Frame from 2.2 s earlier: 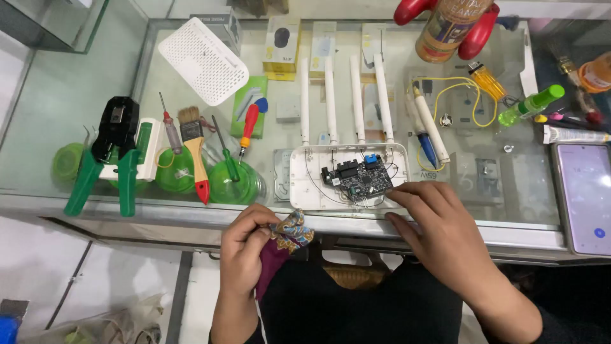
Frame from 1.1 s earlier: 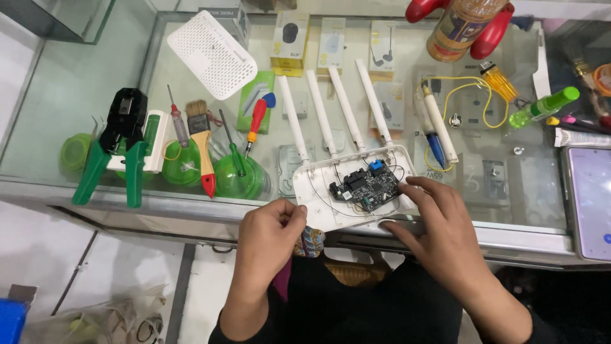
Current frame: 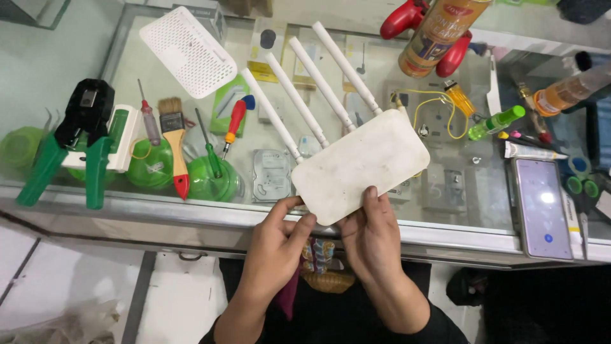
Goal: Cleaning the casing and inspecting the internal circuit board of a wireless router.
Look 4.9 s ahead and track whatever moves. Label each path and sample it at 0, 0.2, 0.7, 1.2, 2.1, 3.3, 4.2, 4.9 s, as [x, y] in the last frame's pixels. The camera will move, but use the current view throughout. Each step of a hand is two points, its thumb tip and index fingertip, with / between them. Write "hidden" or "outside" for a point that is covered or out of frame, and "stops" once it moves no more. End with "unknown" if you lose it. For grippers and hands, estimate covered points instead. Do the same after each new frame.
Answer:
white wireless router with four antennas: [361, 166] [347, 182] [322, 179] [315, 187] [303, 170] stops
maroon patterned cloth: [310, 265] [304, 259] [274, 239] [261, 240] [256, 268] [278, 242] [288, 234] [288, 232]
small green spray bottle: [495, 123] [495, 123] [495, 123] [495, 123] [495, 123] [455, 194] [300, 157] [328, 166]
left hand: [312, 216]/[306, 203] [301, 211]/[296, 205] [265, 186]/[263, 171] [260, 197]/[256, 184] [249, 227]/[257, 210] [270, 211]/[276, 210] [282, 199]/[280, 197] [283, 201]/[280, 198]
right hand: [373, 189]/[363, 168] [352, 206]/[345, 184] [338, 230]/[329, 207] [383, 218]/[387, 194] [420, 209]/[422, 186] [478, 179]/[448, 201] [318, 162]/[302, 154] [345, 173]/[333, 163]

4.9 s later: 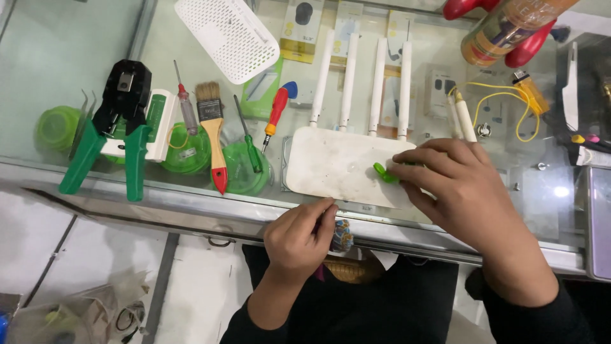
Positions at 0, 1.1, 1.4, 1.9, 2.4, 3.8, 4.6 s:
maroon patterned cloth: [338, 240] [343, 239] [342, 240] [343, 243] [362, 262] [350, 166] [318, 162]
small green spray bottle: [388, 172] [568, 170] [586, 168] [587, 176] [570, 181] stops
left hand: [333, 206]/[329, 202] [333, 207]/[332, 201] [331, 204]/[329, 200] [336, 211]/[334, 203] [364, 225]/[364, 225] [372, 191]/[385, 169] [322, 192]/[348, 167]
right hand: [403, 178]/[390, 167] [570, 174]/outside [584, 173]/outside [563, 183]/outside [375, 265]/[378, 239] [369, 210]/[360, 139] [371, 217]/[362, 141]

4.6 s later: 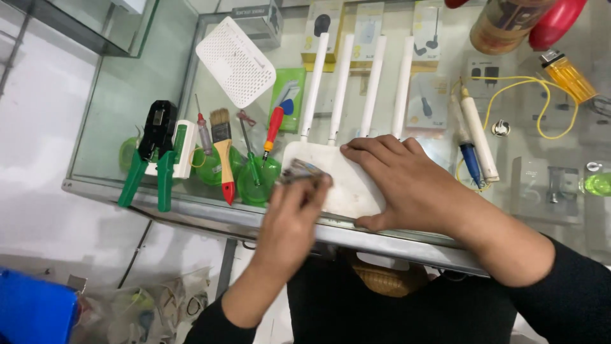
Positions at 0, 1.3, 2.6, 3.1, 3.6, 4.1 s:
white wireless router with four antennas: [348, 180] [341, 181] [347, 181] [325, 161] [342, 177] [345, 174]
maroon patterned cloth: [301, 175] [311, 201] [294, 144] [346, 159] [275, 158] [314, 171]
left hand: [309, 203]/[328, 178] [322, 230]/[340, 206] [303, 165]/[313, 135] [388, 207]/[374, 188] [285, 180]/[297, 151] [320, 203]/[339, 185]
right hand: [361, 227]/[345, 151] [363, 228]/[345, 150] [357, 232]/[354, 125] stops

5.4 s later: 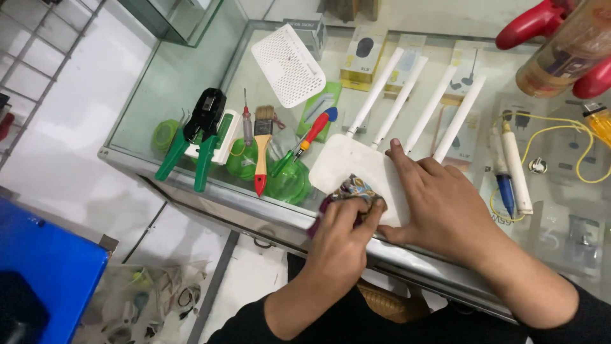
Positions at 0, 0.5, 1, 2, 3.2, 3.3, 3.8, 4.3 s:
white wireless router with four antennas: [368, 176] [373, 184] [379, 186] [374, 183] [401, 188] [393, 187] [372, 197] [383, 200]
maroon patterned cloth: [351, 194] [320, 131] [328, 143] [323, 152] [400, 201] [397, 198] [434, 190] [432, 170]
left hand: [368, 225]/[383, 203] [325, 166]/[345, 135] [330, 182]/[353, 154] [323, 186]/[331, 154] [389, 245]/[420, 230] [388, 241]/[421, 225] [432, 228]/[471, 213] [419, 196]/[452, 176]
right hand: [384, 229]/[395, 142] [378, 234]/[397, 141] [377, 232]/[400, 137] [376, 242]/[392, 145] [426, 253]/[462, 173] [452, 247]/[442, 188] [490, 224]/[444, 188] [413, 246]/[439, 193]

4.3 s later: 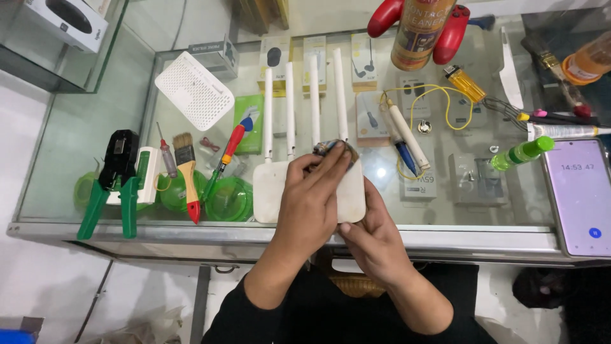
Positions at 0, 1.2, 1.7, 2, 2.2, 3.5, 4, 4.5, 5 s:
white wireless router with four antennas: [307, 191] [302, 185] [313, 186] [316, 185] [313, 186] [313, 185] [316, 182] [301, 185] [267, 178]
maroon patterned cloth: [333, 153] [340, 189] [326, 155] [254, 164] [295, 162] [301, 201] [281, 199] [297, 202] [247, 195]
left hand: [330, 179]/[349, 154] [334, 215]/[357, 213] [333, 184]/[345, 156] [254, 187]/[266, 162] [302, 197]/[318, 158] [309, 233]/[324, 218] [291, 228]/[301, 207] [303, 236]/[310, 214] [255, 218]/[262, 202]
right hand: [342, 224]/[353, 171] [340, 218]/[353, 172] [343, 214]/[360, 174] [344, 213]/[364, 171] [338, 213]/[356, 168] [373, 198]/[360, 173] [366, 195]/[361, 169] [350, 212]/[350, 189] [321, 231]/[304, 201]

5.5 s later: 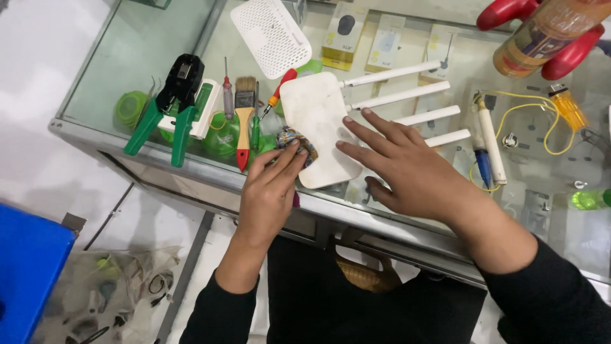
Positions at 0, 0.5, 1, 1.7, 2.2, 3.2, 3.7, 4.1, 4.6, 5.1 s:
white wireless router with four antennas: [320, 129] [324, 126] [328, 121] [328, 123] [331, 126] [324, 126] [331, 131] [343, 141] [343, 143] [352, 177]
maroon patterned cloth: [296, 150] [279, 164] [324, 160] [357, 161] [321, 170] [340, 165] [344, 170] [302, 178] [294, 198] [300, 213]
left hand: [291, 170]/[304, 153] [270, 155]/[260, 135] [326, 188]/[339, 176] [365, 173]/[366, 172] [327, 185]/[329, 182] [355, 182]/[360, 180] [360, 187]/[365, 185] [301, 189]/[306, 184] [274, 178]/[277, 165] [285, 199]/[286, 185]
right hand: [372, 184]/[340, 147] [363, 177]/[338, 143] [365, 179]/[342, 135] [367, 178]/[339, 139] [365, 164]/[337, 143] [360, 167]/[336, 152] [369, 172]/[349, 153] [382, 175]/[359, 156] [343, 209]/[346, 168] [367, 234]/[371, 202]

